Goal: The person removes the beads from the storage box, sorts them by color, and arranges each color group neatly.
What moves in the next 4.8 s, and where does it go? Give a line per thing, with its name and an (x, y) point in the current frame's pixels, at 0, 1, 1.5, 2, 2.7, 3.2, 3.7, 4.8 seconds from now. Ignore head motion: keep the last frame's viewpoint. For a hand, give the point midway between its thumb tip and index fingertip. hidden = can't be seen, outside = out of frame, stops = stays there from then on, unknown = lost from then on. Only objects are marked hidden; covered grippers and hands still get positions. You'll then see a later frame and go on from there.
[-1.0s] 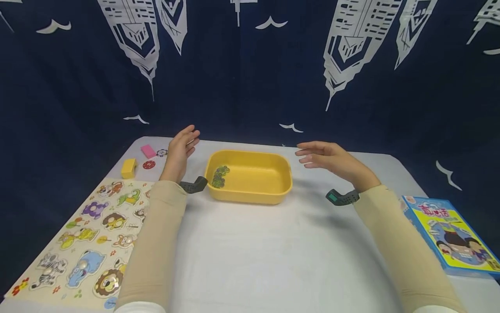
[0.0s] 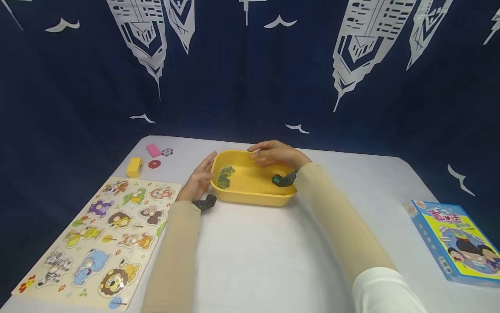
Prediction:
green glass bead: hidden hidden (233, 169) (237, 168) (292, 150) (306, 165) (306, 175) (304, 175)
right hand: (257, 155) (240, 171) (243, 174) (246, 168) (296, 152) (311, 167) (310, 175) (312, 171)

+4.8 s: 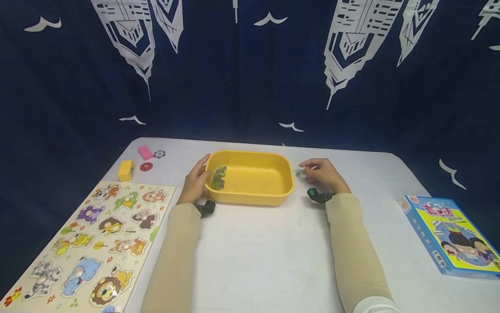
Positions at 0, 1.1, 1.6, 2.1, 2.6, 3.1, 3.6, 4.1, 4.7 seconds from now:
blue glass bead: hidden hidden hidden hidden hidden hidden hidden (218, 186) (234, 181)
right hand: (306, 169) (296, 157) (244, 188) (236, 195) (228, 191) (227, 195) (226, 194) (228, 195) (241, 182)

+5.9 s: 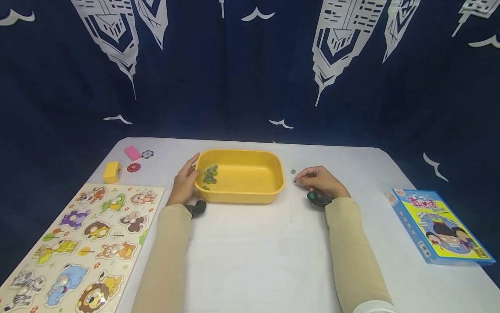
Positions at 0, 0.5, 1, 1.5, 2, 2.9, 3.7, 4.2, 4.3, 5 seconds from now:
blue glass bead: hidden hidden hidden hidden hidden (222, 169) (278, 161) (300, 179) (300, 180) (301, 184)
right hand: (302, 183) (301, 184) (282, 156) (234, 162) (224, 168) (229, 170) (282, 163) (307, 182) (308, 183) (306, 179)

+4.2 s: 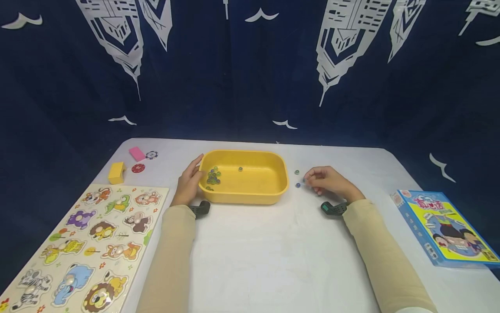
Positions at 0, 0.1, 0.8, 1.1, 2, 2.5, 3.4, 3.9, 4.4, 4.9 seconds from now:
green glass bead: hidden hidden hidden hidden hidden (217, 171) (231, 156) (287, 141) (307, 158) (303, 171)
right hand: (311, 183) (312, 184) (310, 180) (304, 166) (236, 166) (226, 172) (237, 158) (290, 144) (312, 160) (309, 171)

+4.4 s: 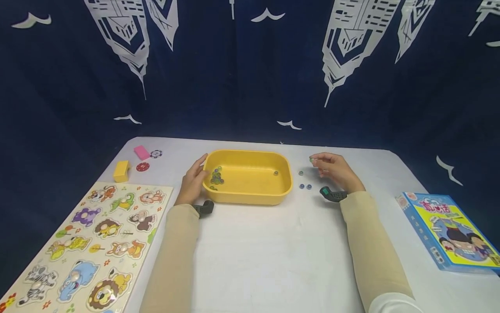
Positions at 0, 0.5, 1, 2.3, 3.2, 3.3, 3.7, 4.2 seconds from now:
green glass bead: (312, 159) (307, 172) stops
green glass bead: hidden hidden hidden hidden (224, 170) (224, 170) (232, 162) (283, 147)
right hand: (316, 161) (313, 172) (312, 171) (232, 165) (231, 173) (232, 174) (238, 164) (288, 150)

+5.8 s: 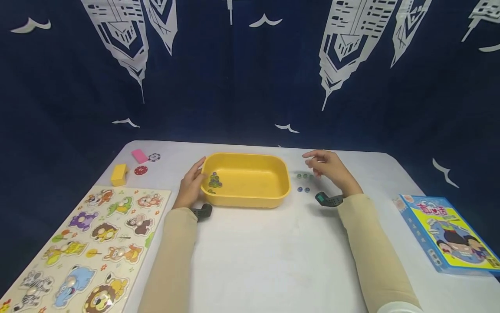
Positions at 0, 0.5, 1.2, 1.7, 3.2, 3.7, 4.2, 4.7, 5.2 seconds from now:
blue glass bead: hidden hidden (219, 184) (220, 184) (313, 179) (314, 188) stops
right hand: (310, 160) (256, 165) (230, 181) (228, 185) (319, 182) (320, 190) (299, 173) (253, 191) (245, 200)

